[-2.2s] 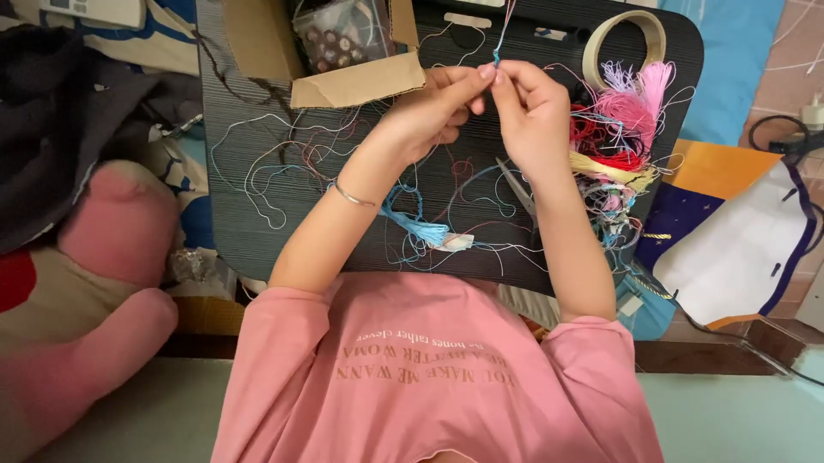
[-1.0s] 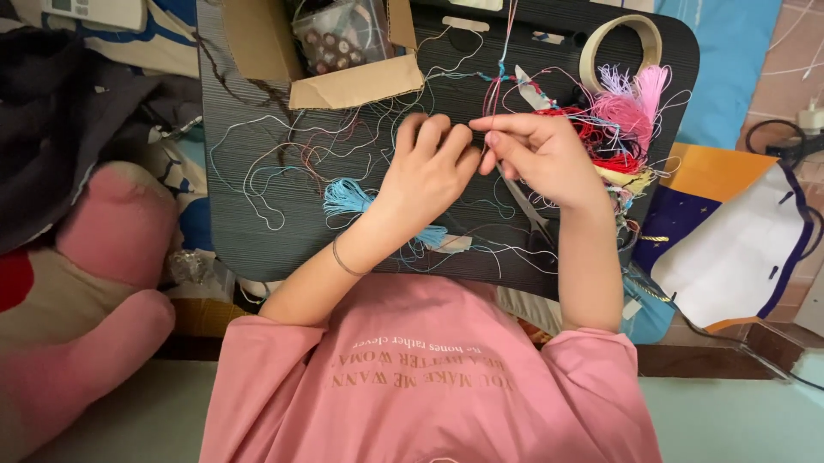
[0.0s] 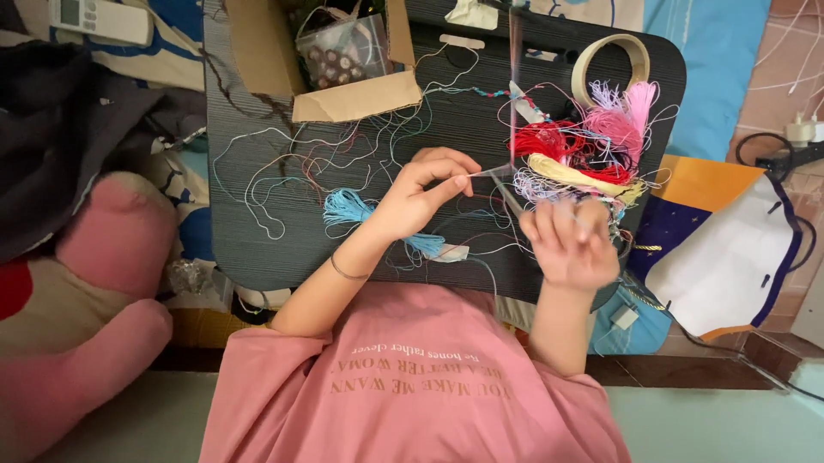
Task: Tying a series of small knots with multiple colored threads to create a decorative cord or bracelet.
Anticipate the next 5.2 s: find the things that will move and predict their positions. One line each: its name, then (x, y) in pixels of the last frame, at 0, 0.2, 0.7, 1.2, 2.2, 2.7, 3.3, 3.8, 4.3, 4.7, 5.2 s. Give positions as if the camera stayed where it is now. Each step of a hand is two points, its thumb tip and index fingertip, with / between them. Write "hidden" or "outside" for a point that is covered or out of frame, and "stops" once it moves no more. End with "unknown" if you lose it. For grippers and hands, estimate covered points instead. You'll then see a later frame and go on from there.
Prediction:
knotted multicolored thread cord: (514, 93) (532, 113) (513, 101) (515, 103) (480, 89) (470, 80) (489, 85) (481, 83) (485, 87) (479, 85) (487, 84)
left hand: (466, 179)/(470, 195) (466, 180)/(473, 196) (441, 155)/(447, 166) (433, 155)/(438, 165) (434, 175)/(449, 183) (437, 177)/(445, 192) (466, 140)/(477, 129) (457, 144)/(472, 159) (457, 143)/(468, 161) (460, 146)/(473, 163) (472, 157)/(465, 135)
right hand: (597, 236)/(581, 238) (598, 252)/(571, 240) (630, 360)/(644, 353) outside (519, 15)/(515, 9) (494, 83)/(502, 50) (482, 123)/(470, 128) (484, 129)/(472, 123) (535, 76)/(523, 76) (530, 94)/(519, 62) (486, 92)/(474, 101)

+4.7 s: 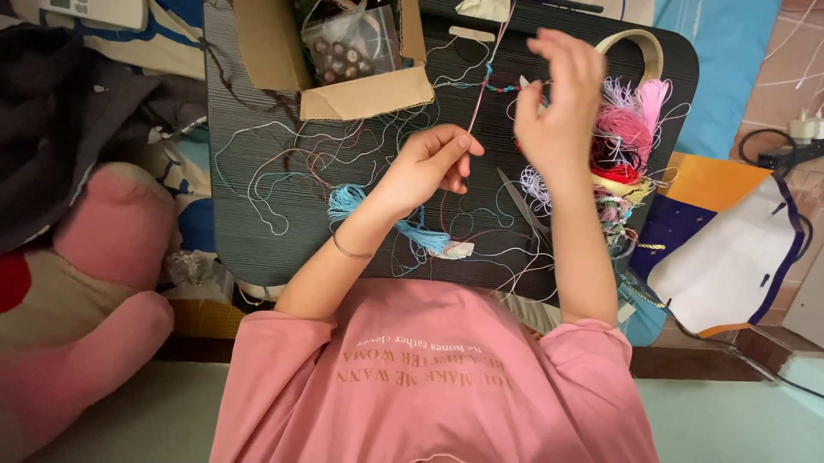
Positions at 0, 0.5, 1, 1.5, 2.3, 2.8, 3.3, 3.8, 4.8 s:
left hand: (467, 138)/(479, 156) (479, 150)/(472, 126) (477, 105)/(493, 88) (480, 105)/(497, 83) (482, 95)/(496, 82) (490, 94)/(496, 98) (484, 113)/(474, 134) (479, 131)/(473, 148) (481, 138)/(488, 158)
right hand: (540, 85)/(531, 51) (495, 82)/(481, 92) (508, 85)/(494, 82) (519, 69)/(506, 65) (507, 103)/(502, 98) (523, 81)/(513, 82) (499, 113)/(488, 106) (497, 82)/(483, 79) (499, 87)/(497, 91)

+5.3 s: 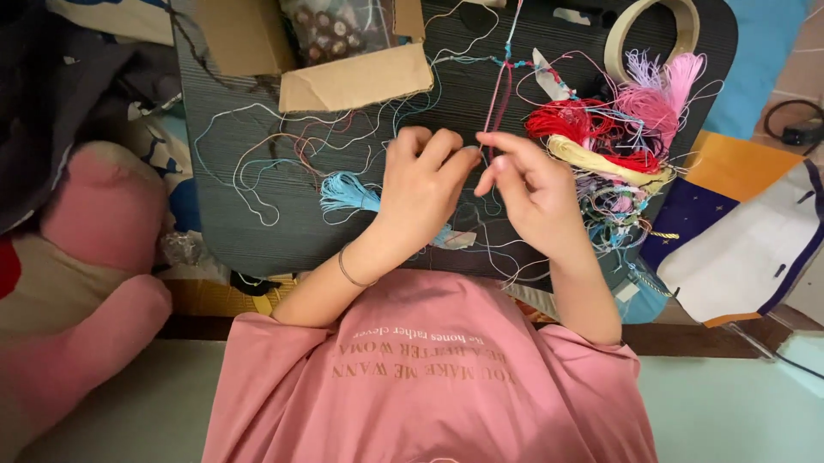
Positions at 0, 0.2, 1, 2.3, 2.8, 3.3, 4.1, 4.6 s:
left hand: (471, 159)/(476, 158) (468, 159)/(472, 165) (468, 152)/(475, 172) (457, 181)/(470, 195) (455, 198)/(466, 212) (473, 160)/(472, 134) (481, 123)/(485, 112) (472, 112)/(485, 109)
right hand: (496, 160)/(476, 143) (485, 165)/(476, 151) (515, 361)/(518, 357) (475, 157)/(467, 149) (532, 73)/(525, 73) (490, 131)/(478, 128) (505, 138)/(486, 139) (488, 112)/(483, 99)

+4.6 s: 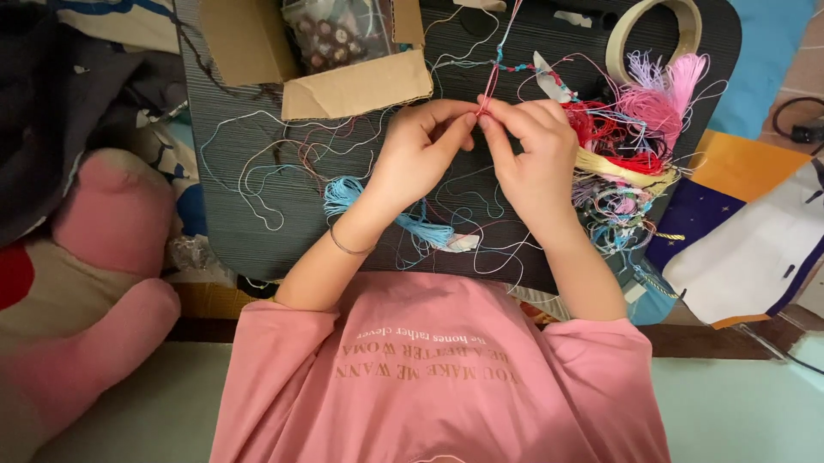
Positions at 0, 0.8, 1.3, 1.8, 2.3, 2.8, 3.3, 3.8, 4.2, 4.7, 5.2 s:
knotted multicolored thread cord: (498, 59) (506, 64) (497, 59) (502, 60) (512, 63) (514, 62) (512, 59) (517, 56) (511, 52) stops
left hand: (471, 115)/(484, 111) (464, 112)/(480, 122) (472, 116)/(488, 120) (474, 112)/(489, 122) (476, 114)/(491, 126) (496, 80)/(510, 69) (498, 77)/(509, 66) (504, 83)/(509, 74) (492, 78)/(508, 72) (485, 74)/(507, 70) (498, 68)/(508, 69)
right hand: (486, 115)/(481, 102) (574, 26)/(561, 4) (494, 75)/(491, 62) (540, 41)/(514, 39) (543, 60)/(519, 57) (523, 86)/(515, 77) (519, 79)/(513, 71) (527, 76)/(518, 67) (519, 70)/(512, 58) (520, 61)/(507, 62) (516, 58)/(513, 62)

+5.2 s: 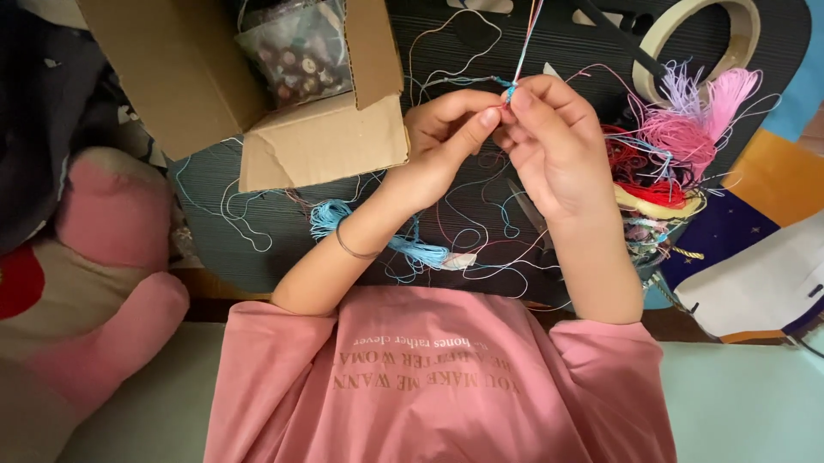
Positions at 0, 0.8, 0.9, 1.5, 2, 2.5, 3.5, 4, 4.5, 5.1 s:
left hand: (494, 115)/(508, 111) (493, 117)/(492, 140) (491, 118)/(495, 141) (489, 122)/(503, 133) (490, 131)/(499, 144) (482, 138)/(502, 149) (497, 114)/(513, 103) (499, 103)/(516, 95) (490, 107)/(498, 100) (486, 110)/(498, 110)
right hand: (517, 98)/(514, 101) (488, 128)/(503, 106) (498, 115)/(505, 106) (497, 114)/(498, 116) (497, 113)/(497, 118) (499, 127)/(500, 114) (531, 143)/(542, 125) (518, 99)/(516, 99) (510, 99)/(510, 105) (502, 105)/(505, 111)

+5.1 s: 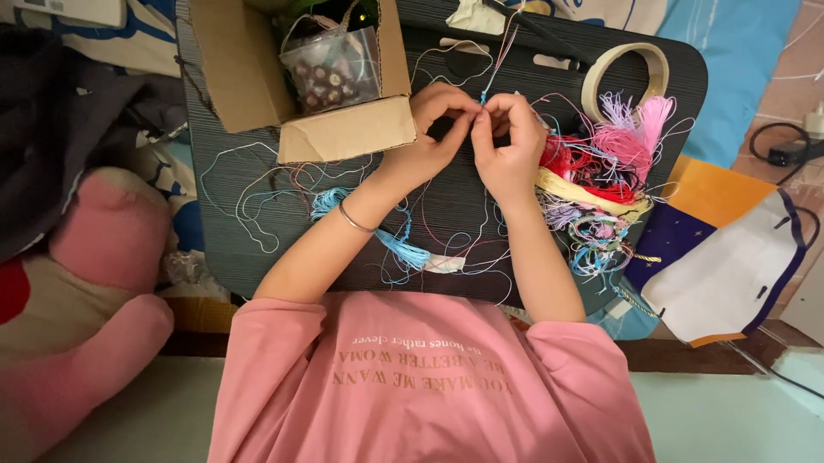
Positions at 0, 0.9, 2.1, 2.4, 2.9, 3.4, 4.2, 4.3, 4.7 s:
knotted multicolored thread cord: (483, 100) (487, 99) (545, 320) (535, 341) (532, 353) (532, 341) (545, 301) (540, 300) (552, 326)
left hand: (471, 112)/(480, 111) (470, 111)/(472, 99) (517, 312)/(520, 300) (526, 369)/(497, 350) (527, 380)/(507, 357) (531, 376)/(522, 339) (512, 349)/(457, 313) (516, 363)/(481, 361) (522, 362)/(537, 341)
right hand: (483, 111)/(485, 115) (486, 107)/(485, 103) (580, 321)/(587, 316) (563, 341)/(582, 338) (564, 344)/(575, 331) (545, 353)/(556, 338) (549, 325)/(557, 307) (548, 322)/(554, 307) (544, 328)/(553, 314)

